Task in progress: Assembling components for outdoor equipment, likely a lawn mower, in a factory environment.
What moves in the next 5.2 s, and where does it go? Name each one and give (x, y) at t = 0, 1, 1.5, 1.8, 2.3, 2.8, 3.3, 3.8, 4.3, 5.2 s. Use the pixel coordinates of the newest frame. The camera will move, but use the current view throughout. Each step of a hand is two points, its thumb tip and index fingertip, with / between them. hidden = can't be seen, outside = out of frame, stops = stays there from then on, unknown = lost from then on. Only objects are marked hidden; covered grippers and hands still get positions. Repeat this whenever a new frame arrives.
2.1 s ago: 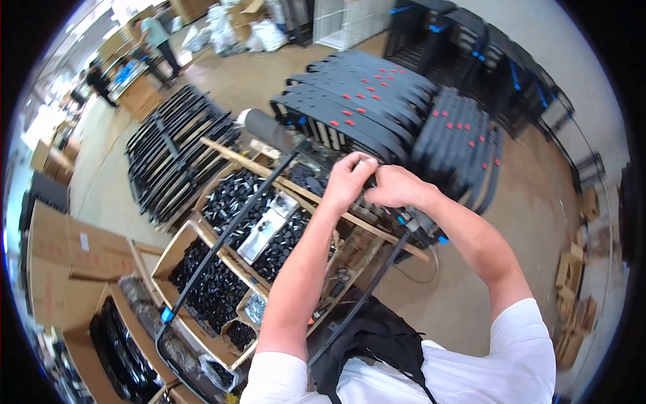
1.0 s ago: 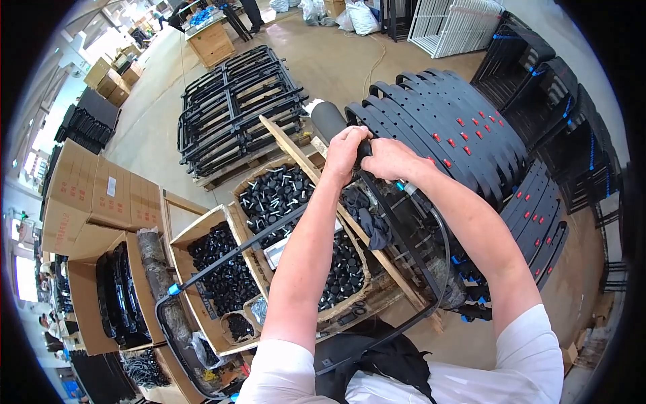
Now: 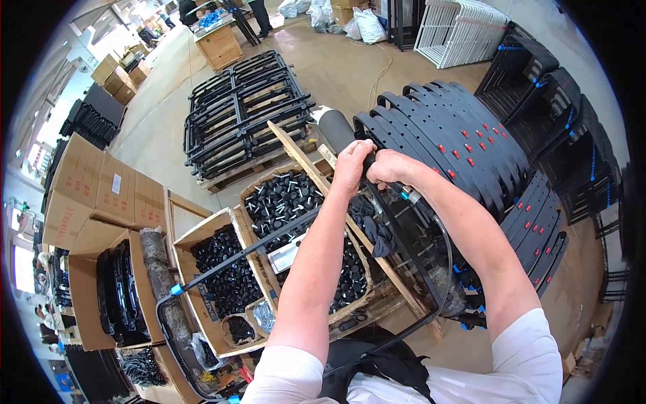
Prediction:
black pneumatic drill: (383, 174) (243, 248) (242, 244) (246, 245) (246, 247) (240, 256) (314, 381) (325, 402) (328, 402) (330, 399)
left hand: (368, 142)/(375, 148) (222, 221)/(230, 221) (221, 220)/(229, 221) (225, 223)/(234, 224) (225, 224)/(236, 224) (221, 231)/(228, 231) (297, 361)/(301, 360) (306, 386)/(309, 383) (309, 390)/(312, 387) (311, 390)/(315, 386)
right hand: (376, 180)/(378, 180) (235, 253)/(250, 257) (233, 250)/(248, 252) (236, 252)/(250, 249) (244, 255)/(252, 254) (238, 264)/(247, 258) (309, 387)/(328, 382) outside/(337, 400) outside/(334, 398) outside/(334, 394)

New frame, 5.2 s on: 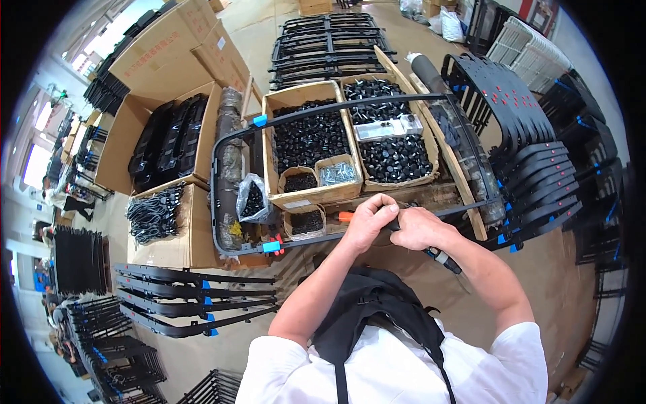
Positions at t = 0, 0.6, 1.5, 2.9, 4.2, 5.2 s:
black pneumatic drill: (406, 231) (403, 220) (271, 178) (273, 166) (276, 169) (279, 166)
left hand: (394, 208)/(396, 208) (396, 202)/(394, 201) (267, 162)/(273, 177) (269, 151)/(267, 164) (276, 157)/(269, 168) (280, 155)/(269, 164)
right hand: (399, 239)/(405, 235) (400, 234)/(407, 222) (280, 190)/(272, 164) (277, 179)/(275, 151) (282, 185)/(281, 165) (288, 182)/(288, 160)

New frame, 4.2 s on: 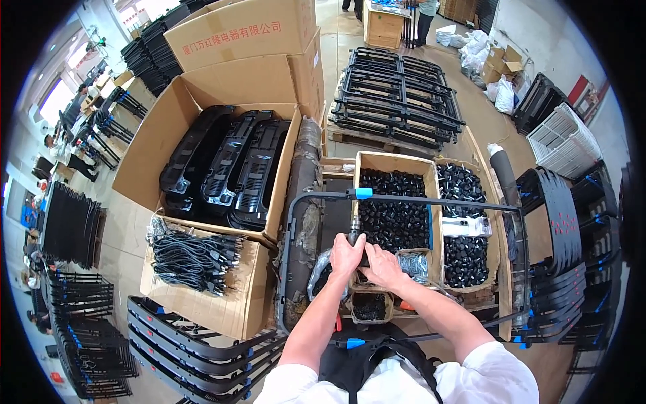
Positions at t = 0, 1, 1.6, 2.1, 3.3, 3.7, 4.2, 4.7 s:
black pneumatic drill: (358, 248) (363, 245) (364, 239) (365, 235) (366, 243) (363, 246) (364, 358) (338, 371)
left hand: (363, 235)/(347, 241) (367, 235)/(349, 238) (368, 229)/(350, 230) (370, 225)/(351, 225) (371, 232)/(352, 231) (367, 236)/(348, 233) (372, 351)/(361, 347) (344, 363)/(338, 365)
right hand: (363, 269)/(367, 247) (370, 267)/(375, 242) (371, 261)/(375, 232) (372, 257)/(375, 229) (371, 263)/(372, 244) (368, 266)/(368, 247) (374, 378)/(376, 360) (350, 388)/(351, 367)

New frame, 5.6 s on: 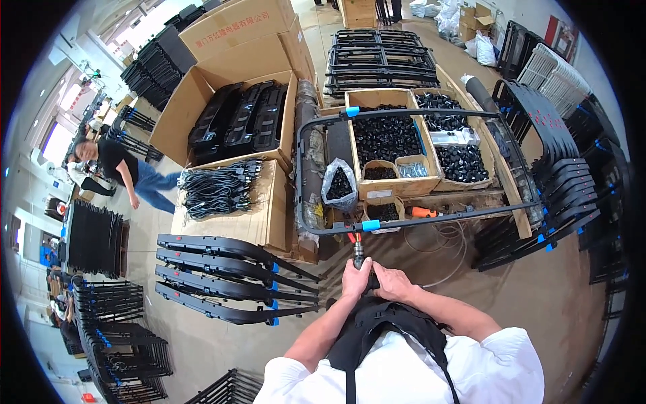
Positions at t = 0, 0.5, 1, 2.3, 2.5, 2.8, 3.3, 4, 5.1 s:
black pneumatic drill: (363, 271) (363, 268) (363, 273) (374, 274) (374, 272) (374, 270) (374, 265) (376, 274) (477, 240)
left hand: (368, 260)/(360, 266) (368, 255)/(359, 262) (368, 260)/(359, 267) (380, 263)/(372, 270) (381, 260)/(371, 267) (381, 258)/(370, 264) (381, 254)/(368, 260) (383, 262)/(372, 267) (445, 224)/(443, 226)
right hand: (376, 293)/(375, 263) (376, 289)/(372, 267) (375, 293)/(371, 274) (385, 297)/(387, 267) (386, 294)/(386, 264) (387, 290)/(387, 260) (387, 287)/(383, 264) (390, 293)/(385, 275) (477, 247)/(484, 234)

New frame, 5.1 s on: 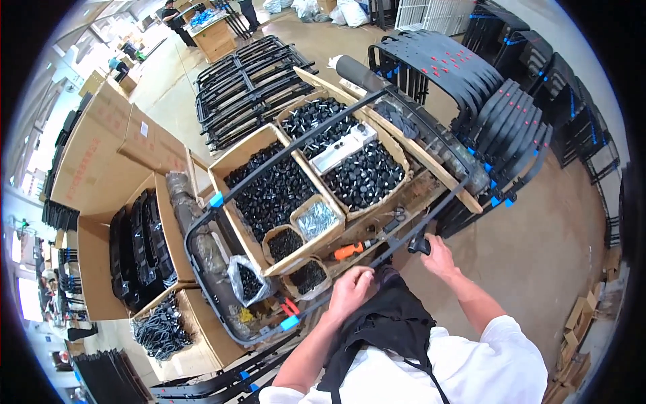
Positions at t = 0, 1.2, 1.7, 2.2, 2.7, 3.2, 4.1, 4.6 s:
black pneumatic drill: (420, 244) hidden hidden (420, 207) stops
black threaded knob foot: hidden (359, 193) (369, 110) (374, 91) (377, 91) stops
black threaded knob foot: hidden hidden (386, 181) (431, 188) (457, 182) (474, 181) stops
left hand: (368, 273)/(369, 271) (366, 192)/(366, 186) (370, 111)/(368, 108) (374, 91)/(373, 87) (378, 93)/(378, 87) (374, 90)/(380, 88) (381, 92)/(382, 88) (383, 91)/(383, 87)
right hand: (423, 255)/(426, 235) (401, 190)/(399, 187) (388, 184)/(383, 182) (432, 190)/(427, 188) (457, 187)/(457, 180) (477, 187)/(475, 176) (471, 181)/(478, 179) (470, 176)/(481, 179)

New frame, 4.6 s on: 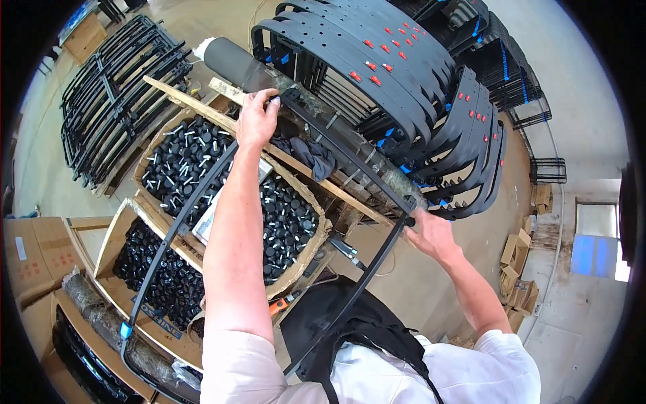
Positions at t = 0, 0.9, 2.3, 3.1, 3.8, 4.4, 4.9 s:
left hand: (276, 102)/(275, 93) (276, 103)/(275, 93) (276, 103)/(272, 89) (288, 103)/(267, 88) (291, 105)/(266, 89) (284, 106)/(251, 88) (272, 105)/(244, 82)
right hand: (407, 221)/(419, 217) (414, 235)/(419, 219) (405, 217)/(420, 223) (411, 244)/(424, 231) (407, 215)/(418, 217) (405, 208)/(412, 224) (400, 210)/(407, 225)

